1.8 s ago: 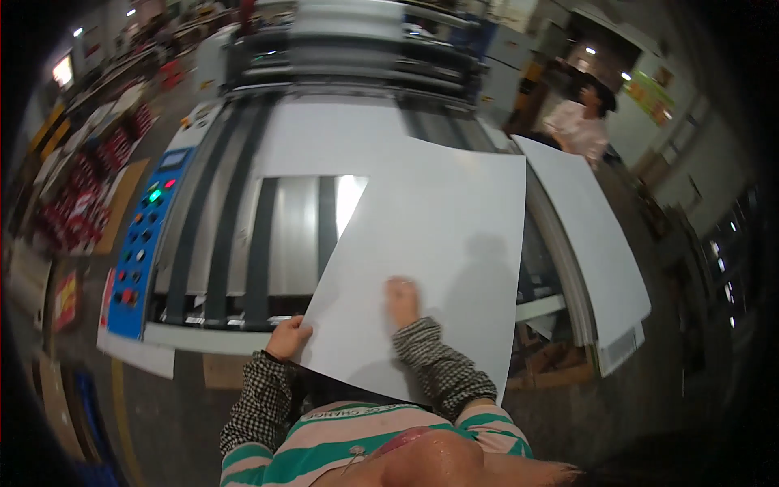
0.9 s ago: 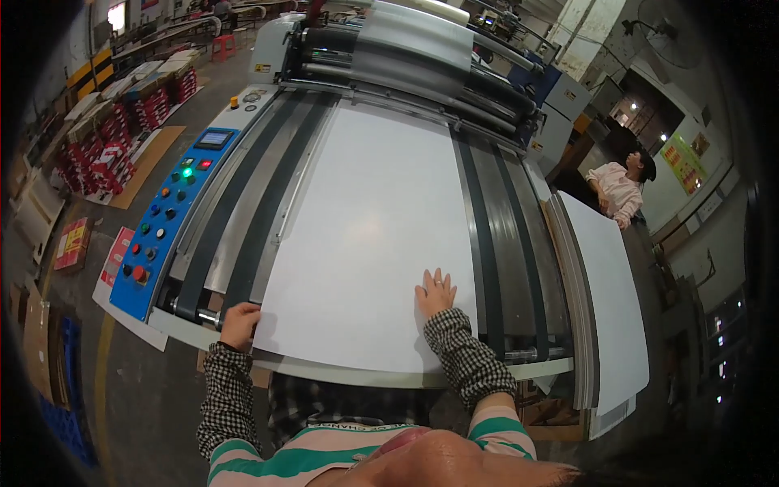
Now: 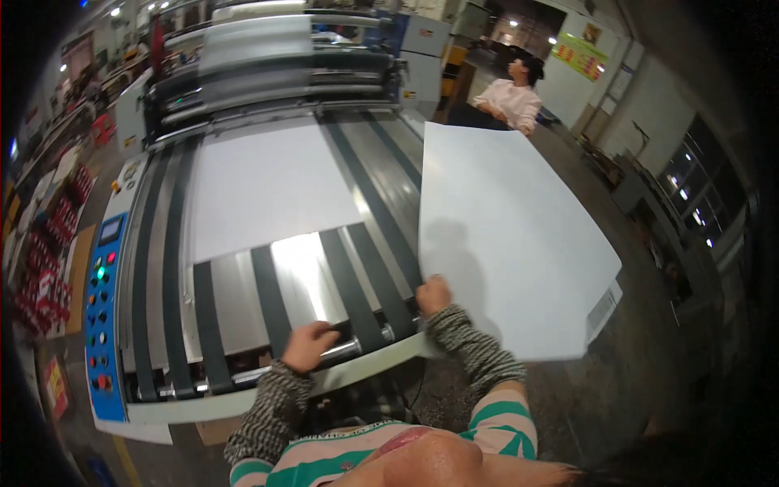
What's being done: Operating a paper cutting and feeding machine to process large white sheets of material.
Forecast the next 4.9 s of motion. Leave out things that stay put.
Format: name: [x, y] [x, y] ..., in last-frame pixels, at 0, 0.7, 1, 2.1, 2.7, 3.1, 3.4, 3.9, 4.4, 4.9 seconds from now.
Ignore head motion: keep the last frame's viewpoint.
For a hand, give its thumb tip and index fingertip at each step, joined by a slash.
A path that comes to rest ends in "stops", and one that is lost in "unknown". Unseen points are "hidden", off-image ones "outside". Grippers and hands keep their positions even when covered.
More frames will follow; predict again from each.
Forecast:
large white sheet: [511, 231] [284, 306] [258, 273] [240, 145] [240, 145] [240, 145] hidden hidden hidden hidden
large white sheet: hidden [540, 209] [540, 209] [544, 206] [367, 281] [241, 269] [226, 231] [270, 158] stops
large white sheet: hidden hidden hidden hidden [543, 201] [543, 201] [543, 201] [543, 201] [512, 225] [283, 283]
left hand: [330, 334]/[327, 328] [242, 424]/[244, 415] [225, 401]/[228, 395] [222, 348]/[219, 348] [276, 363]/[275, 352] [235, 382]/[238, 377] [216, 354]/[219, 352] [200, 314]/[199, 313] [317, 322]/[316, 318] [242, 387]/[242, 378]
right hand: [427, 284]/[429, 284] [370, 326]/[375, 306] [347, 307]/[351, 285] [553, 266]/[561, 263] [307, 322]/[307, 320] [336, 285]/[344, 266] [316, 264]/[321, 244] [434, 220]/[436, 219] [443, 273]/[446, 273] [353, 292]/[356, 285]

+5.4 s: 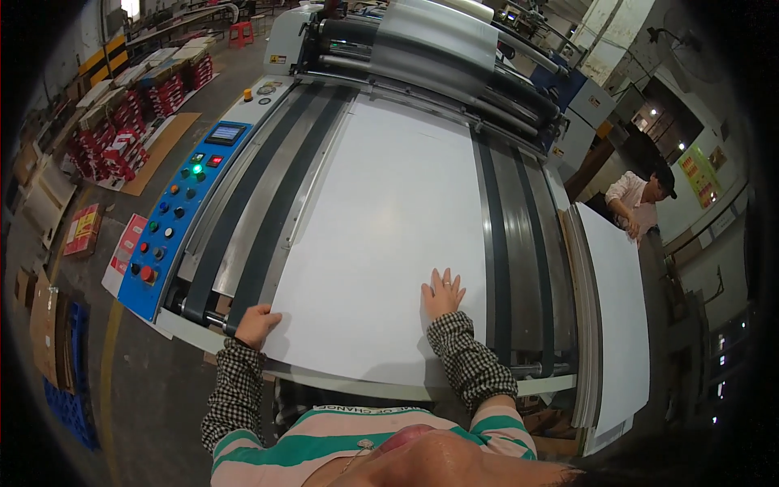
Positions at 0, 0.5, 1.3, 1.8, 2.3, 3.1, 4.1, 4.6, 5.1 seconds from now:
large white sheet: [389, 237] [443, 184] [443, 184] [443, 184] hidden hidden hidden hidden hidden
large white sheet: [621, 310] [621, 310] [491, 317] [395, 273] [398, 217] [411, 168] hidden hidden hidden
large white sheet: hidden hidden [627, 315] [627, 315] [627, 315] [557, 320] [392, 260] [412, 205] [412, 205]
large white sheet: hidden hidden hidden hidden hidden [618, 308] [618, 308] [618, 308] [583, 316]
left hand: [280, 316]/[282, 312] [294, 282]/[290, 279] [364, 348]/[364, 340] [280, 355]/[284, 348] [262, 281]/[262, 280] [425, 350]/[422, 340] [278, 332]/[281, 324] [258, 283]/[254, 282] [382, 325]/[378, 316]
right hand: [425, 287]/[438, 271] [530, 289]/[533, 288] [412, 316]/[409, 314] [430, 320]/[442, 302] [446, 266]/[449, 257] [478, 322]/[479, 324] [433, 312]/[445, 296] [532, 301]/[538, 300] [507, 344]/[509, 347]

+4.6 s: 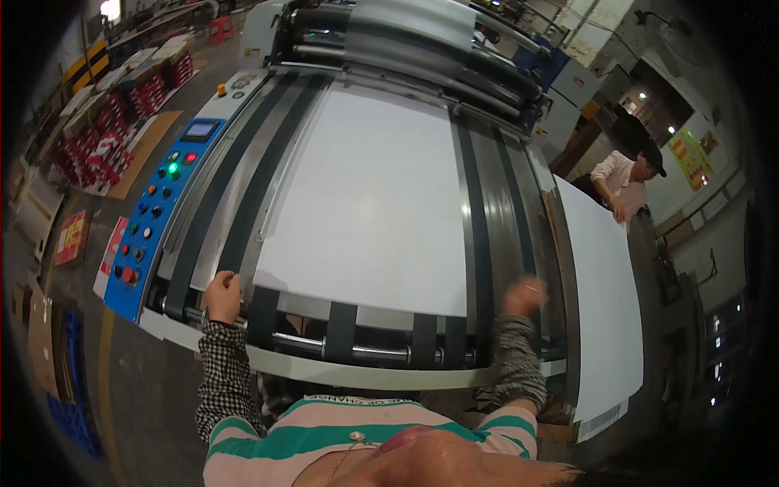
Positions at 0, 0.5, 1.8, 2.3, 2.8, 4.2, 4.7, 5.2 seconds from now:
large white sheet: [605, 286] [571, 302] [355, 214] [386, 179] [386, 179] hidden hidden hidden
large white sheet: hidden hidden [609, 296] [609, 296] [515, 306] [371, 185] stops
large white sheet: hidden hidden hidden hidden [618, 320] [618, 320] [568, 311] [379, 300]
left hand: [236, 276]/[234, 275] [360, 314]/[357, 305] [252, 282]/[249, 279] [252, 280]/[250, 279] [392, 351]/[390, 342] [232, 283]/[232, 284] [354, 311]/[353, 303] [284, 342]/[288, 332]
right hand: [519, 287]/[525, 285] [495, 331]/[496, 333] [415, 269]/[422, 255] [571, 343]/[589, 336] [423, 297]/[427, 294] [519, 274]/[522, 272] [472, 321]/[478, 318] [425, 313]/[432, 305]

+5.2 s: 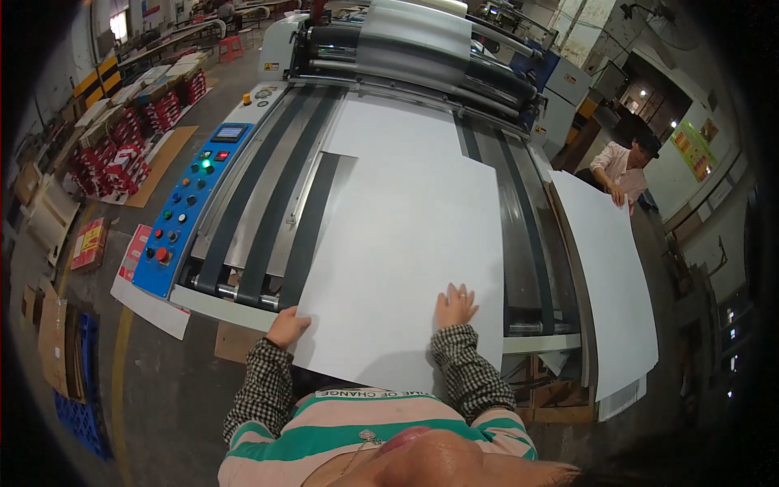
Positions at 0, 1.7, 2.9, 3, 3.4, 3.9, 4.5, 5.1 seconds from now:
large white sheet: [402, 262] [398, 151] hidden hidden hidden hidden hidden hidden
large white sheet: [615, 280] [521, 282] [371, 173] [381, 174] [396, 138] [396, 138] [396, 138] hidden
large white sheet: hidden [615, 274] [615, 274] [615, 274] [615, 274] [515, 287] [389, 258] [386, 195]
left hand: [310, 321]/[313, 314] [406, 332]/[401, 324] [284, 275]/[283, 273] [283, 267]/[278, 264] [282, 258]/[278, 258] [400, 327]/[399, 319] [291, 331]/[295, 325] [280, 259]/[276, 256]
right hand: [441, 293]/[448, 287] [443, 287]/[441, 289] [421, 252]/[431, 240] [425, 248]/[432, 237] [588, 334]/[602, 329] [429, 291]/[436, 284] [437, 309]/[449, 294] [434, 245]/[440, 235]

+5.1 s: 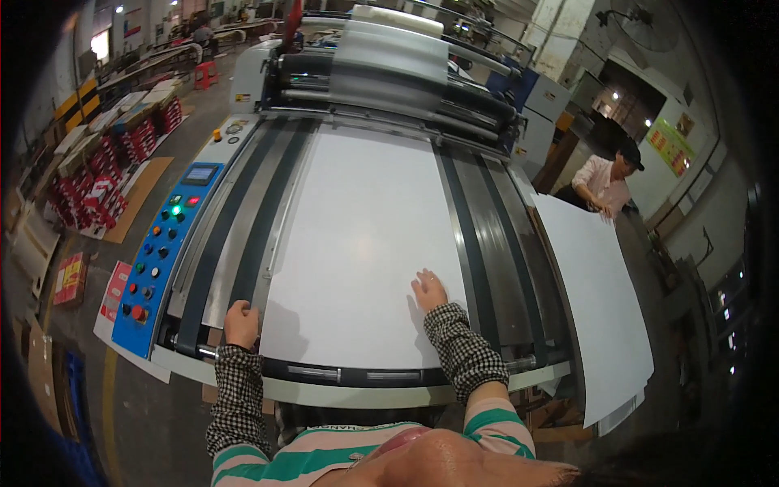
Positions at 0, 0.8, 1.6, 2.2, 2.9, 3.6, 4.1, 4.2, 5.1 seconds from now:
large white sheet: [362, 241] [359, 197] hidden hidden hidden hidden hidden hidden hidden
large white sheet: [602, 298] [529, 315] [352, 322] [365, 229] [365, 229] [365, 229] hidden hidden hidden
large white sheet: hidden [604, 302] [604, 302] [604, 302] [497, 329] [365, 333] [348, 267] [353, 243] [370, 192]
large white sheet: hidden hidden hidden hidden [600, 299] [600, 299] [600, 299] [600, 299] [510, 323]
left hand: [257, 313]/[253, 309] [386, 366]/[384, 362] [273, 391]/[275, 381] [259, 310]/[255, 306] [390, 378]/[386, 370] [274, 397]/[277, 388] [271, 351]/[274, 346] [260, 324]/[254, 315] [394, 375]/[389, 365]
right hand: [415, 285]/[420, 274] [445, 335]/[450, 332] [419, 350]/[430, 332] [444, 287]/[449, 276] [423, 326]/[422, 327] [430, 358]/[443, 342] [416, 311]/[427, 295] [412, 289]/[423, 275] [425, 331]/[432, 322]

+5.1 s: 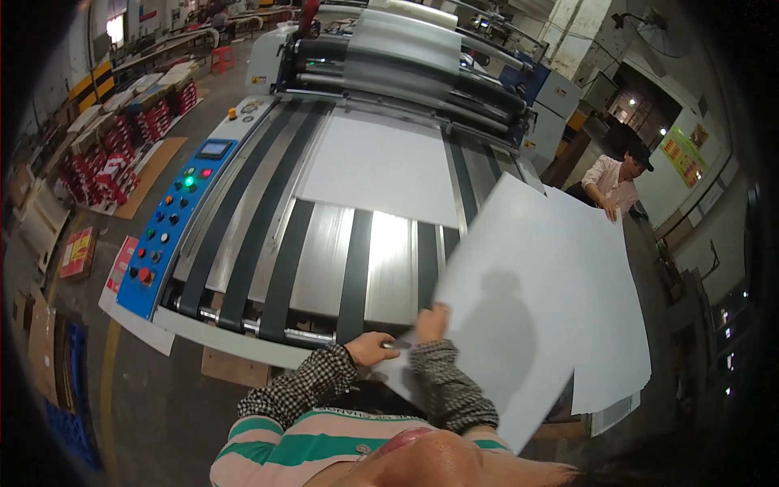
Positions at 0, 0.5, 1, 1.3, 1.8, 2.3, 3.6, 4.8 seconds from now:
large white sheet: [511, 304] [369, 288] [351, 231] [354, 187] [354, 187] [354, 187] hidden hidden
large white sheet: [615, 310] [615, 310] [615, 310] [615, 310] [566, 299] [405, 315] [370, 197] [370, 197]
large white sheet: hidden hidden hidden hidden hidden [602, 287] [602, 287] [348, 299]
left hand: [392, 350]/[389, 340] [278, 359]/[284, 351] [270, 314]/[273, 313] [250, 278]/[245, 276] [353, 310]/[350, 304] [305, 334]/[309, 327] [247, 290]/[244, 287] [275, 359]/[279, 349]
right hand: [427, 309]/[436, 302] [432, 336]/[445, 322] [415, 296]/[429, 280] [471, 275]/[473, 273] [493, 330]/[501, 329] [436, 317]/[441, 312] [573, 334]/[587, 329] unknown

